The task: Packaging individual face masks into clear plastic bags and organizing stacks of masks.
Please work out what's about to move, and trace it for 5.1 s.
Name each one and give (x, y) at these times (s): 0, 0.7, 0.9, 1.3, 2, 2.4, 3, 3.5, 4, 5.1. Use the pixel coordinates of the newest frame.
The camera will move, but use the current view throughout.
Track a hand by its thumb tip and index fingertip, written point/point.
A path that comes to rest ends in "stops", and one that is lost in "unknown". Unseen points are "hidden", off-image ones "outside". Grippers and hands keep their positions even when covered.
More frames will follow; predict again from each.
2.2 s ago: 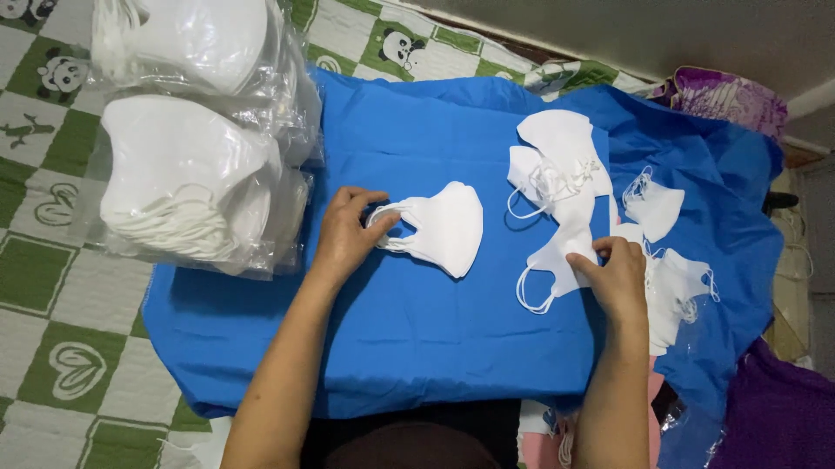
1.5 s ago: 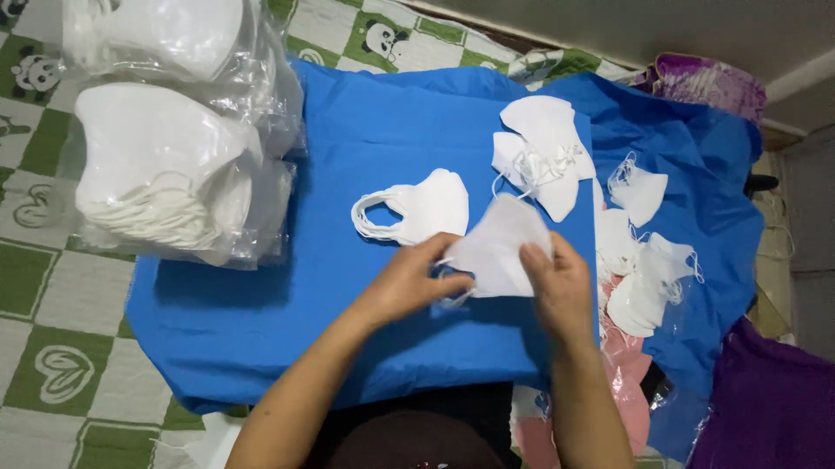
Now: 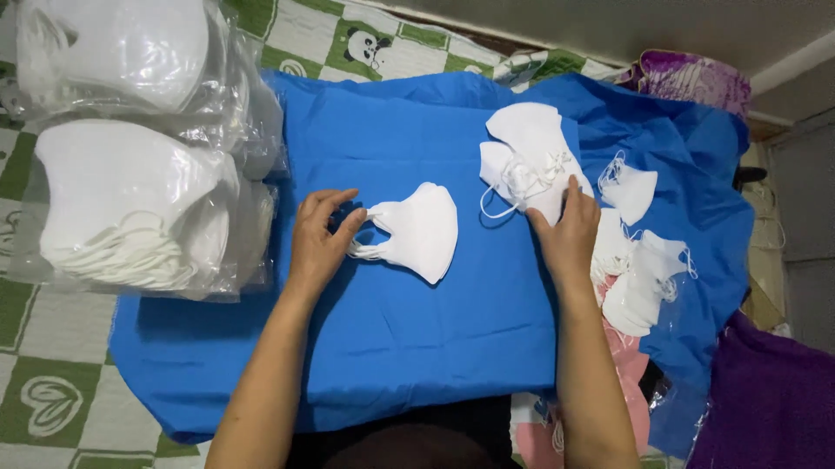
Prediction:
white folded face mask: (553, 194) (578, 207) (574, 220) (578, 220) (508, 372) (448, 290) (420, 236) (422, 233) (425, 232) hidden
white folded face mask: hidden hidden hidden hidden (567, 220) (567, 220) (567, 220) (567, 220) (561, 220) (437, 258)
left hand: (366, 214)/(356, 193) (366, 216)/(359, 197) (367, 217)/(359, 197) (363, 216)/(355, 196) (466, 359)/(471, 342) (393, 299)/(393, 277) (361, 222)/(359, 208) (367, 227)/(359, 207) (370, 218)/(353, 200) (393, 256)/(391, 227)
right hand: (528, 211)/(571, 178) (611, 224)/(625, 211) (607, 236)/(619, 222) (621, 237)/(631, 234) (539, 327)/(548, 336) (474, 306)/(471, 276) (445, 241)/(448, 214) (467, 244)/(468, 219) (584, 219)/(607, 201) (464, 273)/(474, 228)

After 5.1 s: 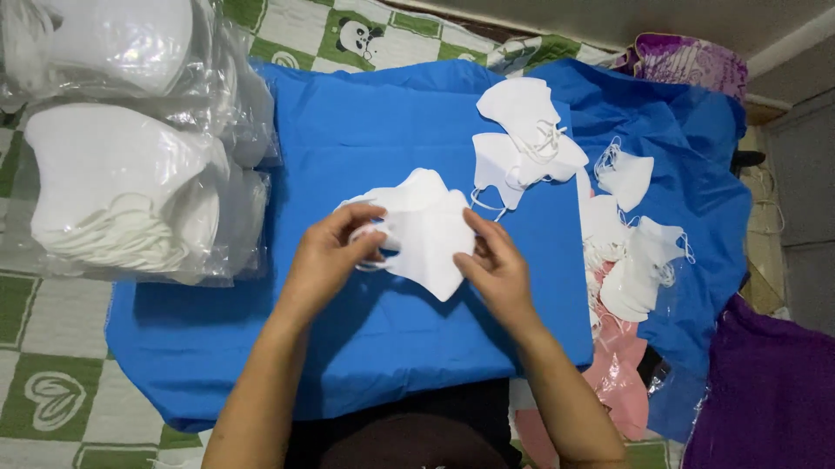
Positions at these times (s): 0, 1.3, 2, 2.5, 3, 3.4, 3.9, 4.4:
white folded face mask: (431, 244) (413, 219) (413, 219) (413, 219) (413, 219) hidden hidden hidden
white folded face mask: (498, 164) (498, 164) (513, 206) (515, 240) (446, 297) (420, 234) (409, 219) (414, 214)
left hand: (386, 242)/(385, 214) (363, 211)/(351, 193) (361, 211)/(348, 194) (360, 216)/(340, 181) (423, 307)/(419, 313) (357, 226)/(356, 206) (346, 215)/(349, 197) (354, 203)/(344, 187)
right hand: (458, 258)/(468, 214) (488, 231)/(497, 212) (469, 217)/(499, 192) (537, 251)/(526, 222) (489, 312)/(490, 275) (458, 235)/(454, 210) (431, 223)/(433, 199) (558, 165)/(555, 152)

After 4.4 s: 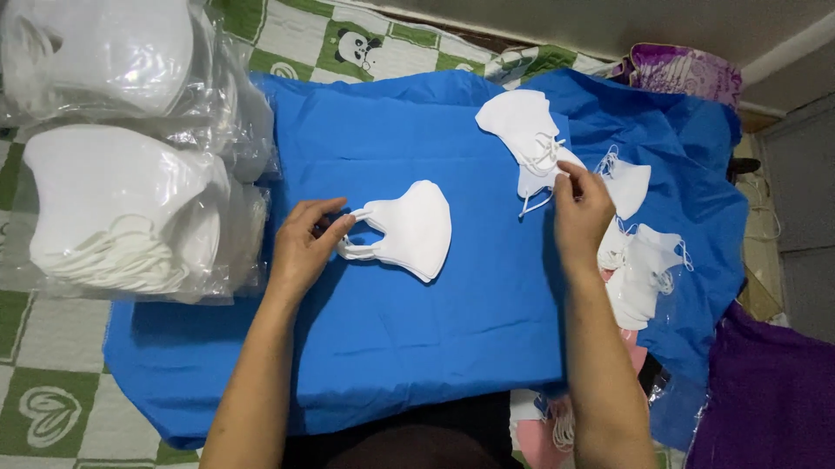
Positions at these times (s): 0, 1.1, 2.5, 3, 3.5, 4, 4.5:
white folded face mask: (518, 121) (517, 181) (541, 193) (534, 217) (428, 236) (409, 232) (416, 231)
white folded face mask: (548, 176) (541, 251) (541, 251) (541, 251) (541, 251) (541, 251) (524, 240)
left hand: (355, 218)/(344, 201) (353, 219)/(343, 205) (353, 227)/(343, 207) (449, 274)/(419, 197) (366, 231)/(365, 219) (349, 224)/(352, 209) (362, 226)/(352, 206)
right hand: (558, 178)/(555, 165) (525, 186)/(522, 156) (567, 181)/(571, 167) (574, 223)/(579, 217) (470, 245)/(465, 217) (439, 230)/(436, 207) (509, 211)/(539, 198)

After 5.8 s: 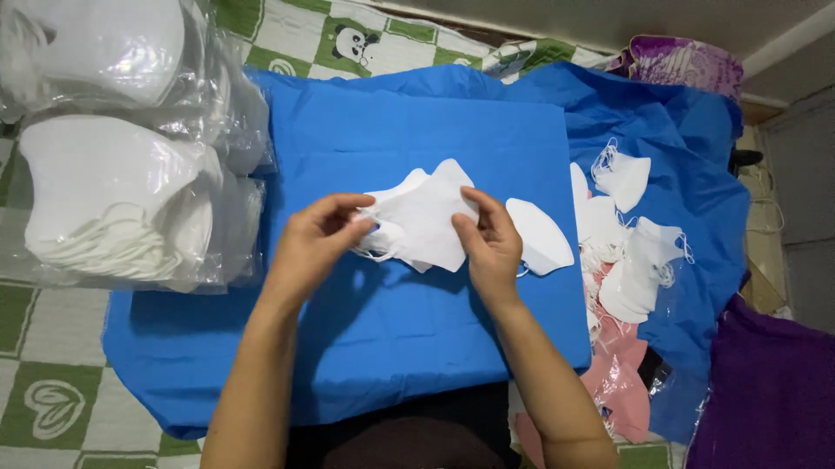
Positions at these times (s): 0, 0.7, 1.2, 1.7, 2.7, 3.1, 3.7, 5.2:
white folded face mask: (429, 219) (401, 220) (404, 218) (404, 218) hidden hidden hidden hidden
white folded face mask: (539, 238) (539, 238) (539, 238) (526, 233) (422, 233) (416, 213) (407, 217) (413, 221)
left hand: (378, 232)/(375, 202) (341, 215)/(341, 199) (349, 208)/(333, 192) (347, 207)/(341, 186) (398, 255)/(388, 211) (353, 211)/(342, 208) (351, 229)/(342, 202) (298, 221)/(305, 209)
right hand: (456, 218)/(468, 190) (421, 215)/(423, 192) (540, 220)/(555, 193) (542, 241)/(555, 236) (463, 250)/(459, 220) (449, 226)/(445, 196) (441, 232)/(439, 203) (560, 207)/(562, 198)

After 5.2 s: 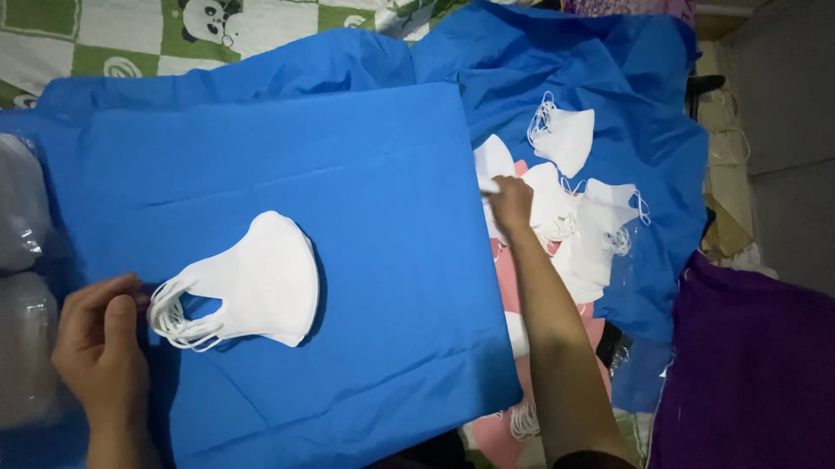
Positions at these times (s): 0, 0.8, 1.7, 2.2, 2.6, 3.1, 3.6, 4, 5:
bunch of white face masks: (566, 138) (547, 138) (537, 202) (544, 196) (589, 230) (418, 189) (410, 191) stops
white folded face mask: hidden hidden hidden hidden hidden hidden (418, 162) (421, 163) (250, 288)
left hand: (123, 301)/(130, 284) (126, 318)/(131, 302) (144, 300)/(148, 290) (148, 300)/(150, 288) (155, 290)/(156, 280) (162, 291)/(166, 279) (157, 288)/(164, 276) (160, 292)/(167, 281) (226, 325)/(208, 312)
right hand: (490, 192)/(491, 181) (544, 161)/(584, 129) (530, 224)/(546, 197) (548, 215)/(562, 197) (612, 236)/(621, 209) (447, 201)/(476, 159) (452, 214)/(477, 195) (448, 193)/(472, 157) (288, 302)/(308, 231)

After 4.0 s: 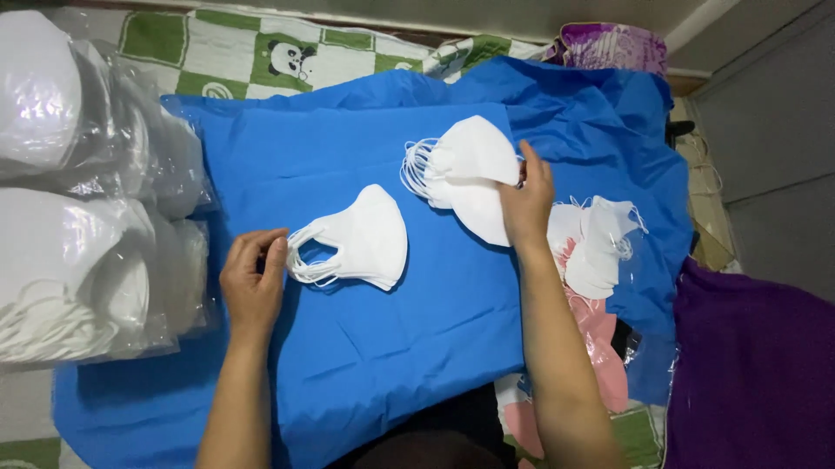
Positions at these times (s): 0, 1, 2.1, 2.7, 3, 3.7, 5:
white folded face mask: (479, 152) (357, 236) (365, 237) (364, 239) (361, 239) (359, 240) (350, 236)
white folded face mask: (483, 214) (483, 214) (483, 214) (483, 214) (483, 214) (483, 214) (523, 234)
left hand: (282, 240)/(285, 234) (334, 267)/(319, 258) (306, 255)/(301, 222) (304, 262)/(295, 250) (326, 286)/(311, 270) (325, 292)/(321, 268) (333, 298)/(328, 262)
right hand: (499, 178)/(519, 148) (385, 248)/(402, 194) (391, 245)/(392, 211) (391, 245)/(391, 213) (390, 246)/(390, 213) (388, 247)/(388, 216) (541, 255)/(528, 253)

